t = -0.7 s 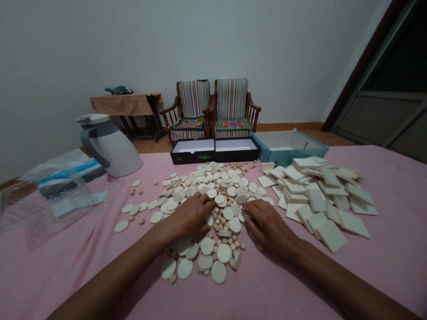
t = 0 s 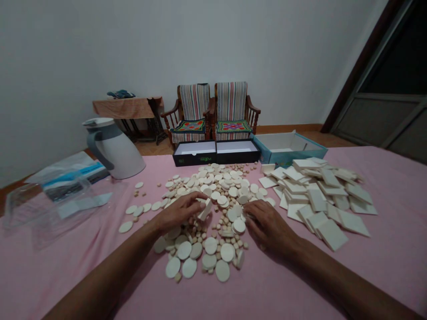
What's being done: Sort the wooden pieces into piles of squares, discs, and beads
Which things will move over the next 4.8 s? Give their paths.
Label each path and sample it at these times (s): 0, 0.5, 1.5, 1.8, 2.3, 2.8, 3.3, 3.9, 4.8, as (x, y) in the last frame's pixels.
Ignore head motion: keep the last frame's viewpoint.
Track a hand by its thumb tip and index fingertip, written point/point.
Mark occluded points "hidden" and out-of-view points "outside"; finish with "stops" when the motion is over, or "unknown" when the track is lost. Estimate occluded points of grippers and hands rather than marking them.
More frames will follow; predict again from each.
square wooden tile: (205, 210) (215, 209) hidden hidden hidden hidden hidden hidden hidden
square wooden tile: hidden hidden hidden hidden (212, 193) (211, 195) (226, 188) hidden hidden
pile of wooden discs and beads: (209, 216) (214, 216) (211, 217) (210, 218) (201, 217) (201, 220) (207, 218) stops
left hand: (207, 204)/(209, 201) (215, 201)/(222, 204) (204, 183)/(205, 182) (211, 189)/(212, 184) (187, 226)/(197, 210) (187, 193)/(193, 186) (196, 191)/(195, 185) (193, 189)/(195, 180) (197, 183)/(196, 183)
right hand: (249, 219)/(245, 221) (216, 220)/(213, 197) (244, 181)/(245, 170) (220, 188)/(225, 176) (218, 221)/(209, 210) (216, 203)/(212, 191) (234, 185)/(234, 185) (302, 156)/(301, 154) (253, 178)/(251, 180)

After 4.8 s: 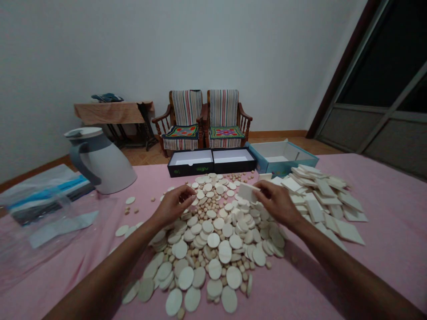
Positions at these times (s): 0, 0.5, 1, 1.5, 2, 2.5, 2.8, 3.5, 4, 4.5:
square wooden tile: (248, 193) (294, 174) hidden hidden hidden hidden hidden hidden hidden hidden
square wooden tile: hidden hidden hidden hidden hidden (186, 223) (186, 223) (186, 221) (191, 216) (275, 183)
pile of wooden discs and beads: (208, 238) (208, 238) (204, 239) (203, 240) (201, 241) (199, 241) (199, 240) (200, 243) (202, 239) (202, 239)
left hand: (197, 198)/(195, 198) (188, 197)/(189, 198) (188, 227)/(188, 222) (169, 214)/(171, 212) (165, 205)/(167, 205) (164, 208)/(164, 211) (165, 209)/(167, 210) (165, 210)/(167, 212) (166, 210)/(166, 212) (167, 209)/(166, 208)
right hand: (255, 191)/(252, 193) (279, 174)/(276, 173) (233, 262)/(222, 221) (207, 226)/(199, 216) (198, 255)/(193, 259) (208, 219)/(207, 219) (214, 218)/(211, 222) (193, 228)/(186, 215) (194, 223)/(191, 209) (276, 187)/(278, 177)

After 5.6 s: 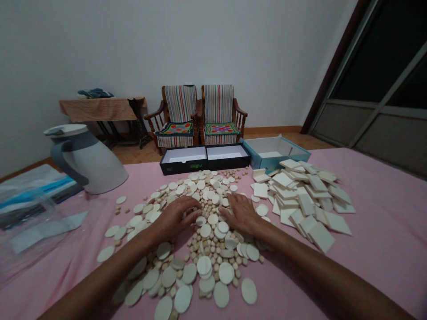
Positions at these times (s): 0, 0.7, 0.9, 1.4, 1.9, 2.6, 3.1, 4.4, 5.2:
pile of wooden discs and beads: (195, 231) (196, 233) (195, 232) (194, 229) (192, 234) (191, 236) (194, 240) (193, 242) (191, 245)
left hand: (201, 211)/(202, 212) (207, 216)/(208, 215) (211, 218)/(212, 218) (241, 263)/(250, 229) (202, 220)/(205, 217) (168, 195)/(171, 193) (195, 181)/(195, 177) (178, 199)/(182, 200) (144, 242)/(158, 202)
right hand: (220, 210)/(225, 197) (242, 209)/(245, 200) (234, 208)/(229, 200) (272, 254)/(257, 216) (231, 229)/(221, 209) (217, 182)/(212, 177) (197, 180)/(205, 176) (190, 205)/(192, 193) (198, 225)/(192, 197)

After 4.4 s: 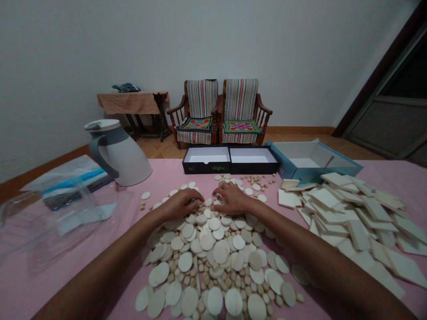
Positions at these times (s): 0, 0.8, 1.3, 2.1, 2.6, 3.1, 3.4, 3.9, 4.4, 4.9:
left hand: (202, 203)/(205, 203) (168, 244)/(181, 202) (192, 235)/(200, 201) (213, 229)/(221, 196) (149, 268)/(169, 219) (187, 201)/(191, 192) (184, 210)/(180, 213) (184, 237)/(186, 228) (180, 247)/(179, 248) (230, 280)/(242, 240)
right hand: (213, 210)/(214, 196) (223, 236)/(215, 201) (205, 234)/(204, 204) (230, 213)/(223, 201) (244, 216)/(240, 213) (246, 211)/(244, 209) (251, 215)/(248, 213) (247, 222)/(243, 219) (252, 222)/(249, 214) (265, 260)/(257, 218)

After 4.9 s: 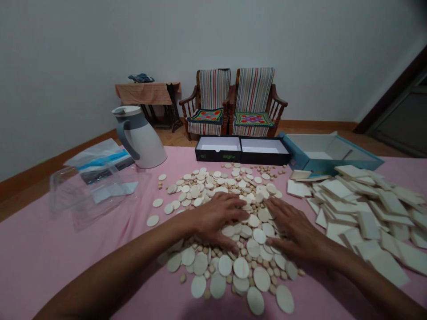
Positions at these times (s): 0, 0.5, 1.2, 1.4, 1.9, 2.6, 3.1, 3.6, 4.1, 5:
pile of wooden discs and beads: (228, 227) (223, 228) (222, 227) (220, 221) (216, 222) (202, 224) (201, 226) (203, 217) (202, 222) (204, 224)
left hand: (237, 249)/(250, 218) (203, 213)/(211, 208) (228, 237)/(234, 220) outside/(305, 300) (271, 267)/(275, 257) (214, 225)/(223, 216) (236, 191)/(236, 182) (249, 178)/(249, 177) (216, 171)/(214, 173) (232, 176)/(233, 170)
right hand: (269, 239)/(264, 202) (243, 223)/(236, 201) (276, 207)/(272, 195) (290, 223)/(286, 205) (275, 210)/(268, 203) (207, 208)/(205, 194) (264, 183)/(263, 180) (250, 189)/(253, 180) (224, 188)/(223, 178) (257, 187)/(251, 184)

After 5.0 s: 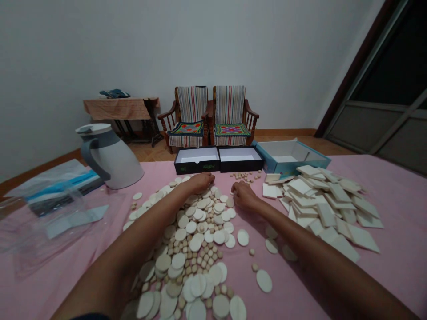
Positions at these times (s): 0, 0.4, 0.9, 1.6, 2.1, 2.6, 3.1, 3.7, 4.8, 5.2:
pile of wooden discs and beads: (187, 242) (181, 246) (178, 239) (179, 237) (178, 238) (174, 247) (177, 249) (178, 250) stops
left hand: (214, 187)/(214, 181) (227, 224)/(228, 212) (238, 277)/(243, 279) (262, 319)/(265, 278) (242, 254)/(243, 248) (216, 229)/(216, 226) (193, 223)/(193, 203) (194, 223)/(194, 203) (194, 224)/(185, 190) (194, 223)/(186, 190)
right hand: (237, 195)/(231, 192) (261, 207)/(254, 200) (290, 254)/(280, 241) (254, 211)/(250, 207) (258, 215)/(252, 214) (238, 211)/(237, 202) (211, 201)/(217, 188) (210, 203)/(214, 199) (204, 183)/(202, 183) (200, 190)/(194, 186)

